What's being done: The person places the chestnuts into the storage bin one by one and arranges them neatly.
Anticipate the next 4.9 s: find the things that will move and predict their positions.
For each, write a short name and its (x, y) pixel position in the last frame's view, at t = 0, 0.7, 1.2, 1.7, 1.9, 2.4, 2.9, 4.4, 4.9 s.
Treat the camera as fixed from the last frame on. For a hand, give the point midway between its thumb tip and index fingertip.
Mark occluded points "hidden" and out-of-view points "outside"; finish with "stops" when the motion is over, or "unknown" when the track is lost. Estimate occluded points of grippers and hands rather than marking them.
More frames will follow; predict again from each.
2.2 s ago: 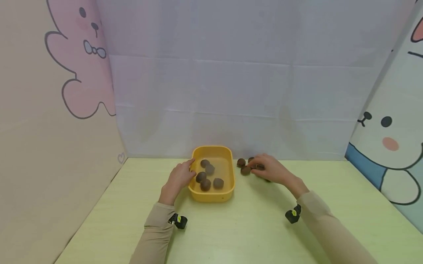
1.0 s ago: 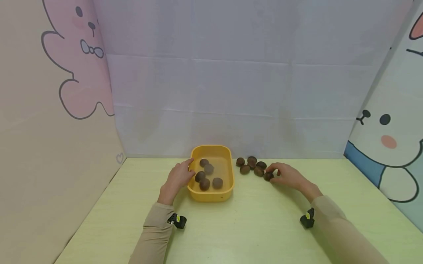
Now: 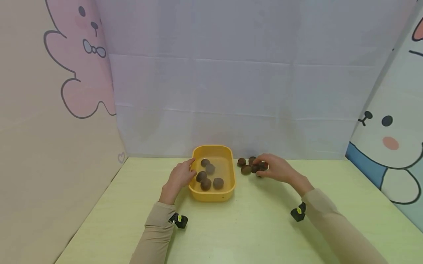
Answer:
dark brown chestnut: (255, 169) (236, 164) (224, 166) (216, 168) (215, 170) (215, 173) (218, 175) stops
right hand: (254, 170) (236, 165) (223, 167) (215, 172) (215, 173) (212, 173) (220, 165) (254, 167) (258, 170)

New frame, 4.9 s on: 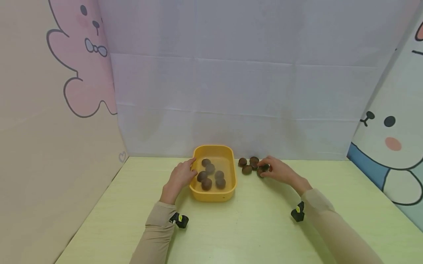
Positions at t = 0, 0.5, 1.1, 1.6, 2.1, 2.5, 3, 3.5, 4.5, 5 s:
dark brown chestnut: (261, 172) (262, 172) (256, 167) (246, 162) (234, 158) (227, 159) (220, 163) (218, 165) stops
right hand: (259, 171) (259, 174) (255, 169) (246, 164) (232, 160) (224, 161) (218, 164) (215, 166) (222, 158) (231, 158)

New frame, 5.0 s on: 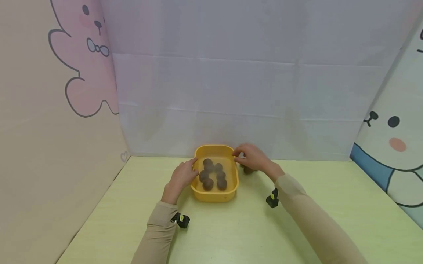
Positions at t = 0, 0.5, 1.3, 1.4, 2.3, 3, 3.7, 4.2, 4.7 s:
dark brown chestnut: (248, 170) (248, 170) (248, 170) (248, 170) (246, 165) (236, 159) (223, 156) (219, 158) (218, 163)
right hand: (232, 158) (241, 161) (246, 169) (246, 170) (247, 165) (235, 160) (222, 157) stops

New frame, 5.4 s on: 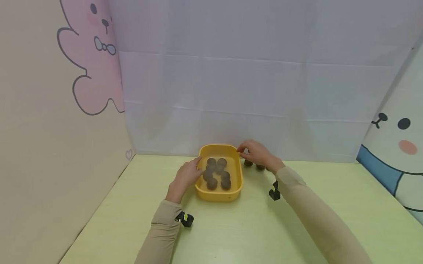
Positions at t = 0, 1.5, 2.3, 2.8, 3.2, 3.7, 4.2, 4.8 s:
dark brown chestnut: (248, 163) (248, 156) (238, 150) (232, 155) (231, 162) stops
right hand: (237, 153) (246, 158) (236, 152) (229, 157) (229, 161) (234, 154) (245, 153) (256, 161)

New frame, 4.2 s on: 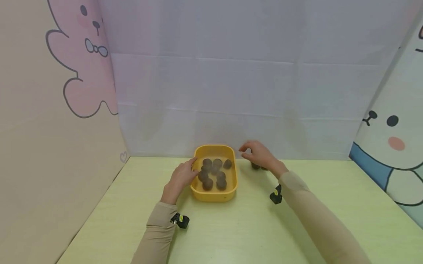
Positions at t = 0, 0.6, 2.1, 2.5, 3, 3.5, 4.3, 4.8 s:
dark brown chestnut: (255, 166) (255, 164) (252, 160) (247, 155) (236, 154) (227, 160) (225, 169) (225, 171)
right hand: (240, 153) (251, 160) (250, 161) (246, 157) (234, 156) (225, 162) (223, 166) (235, 157)

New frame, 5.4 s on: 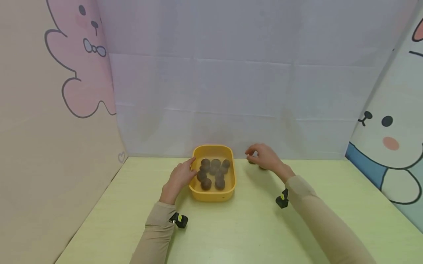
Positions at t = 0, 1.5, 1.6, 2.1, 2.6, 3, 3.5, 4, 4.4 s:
dark brown chestnut: (262, 167) (262, 161) (260, 160) (250, 156) (239, 159) (231, 163) (228, 169) (227, 176) (227, 178)
right hand: (246, 156) (260, 162) (258, 161) (248, 157) (237, 160) (230, 164) (224, 169) (224, 174) (226, 166)

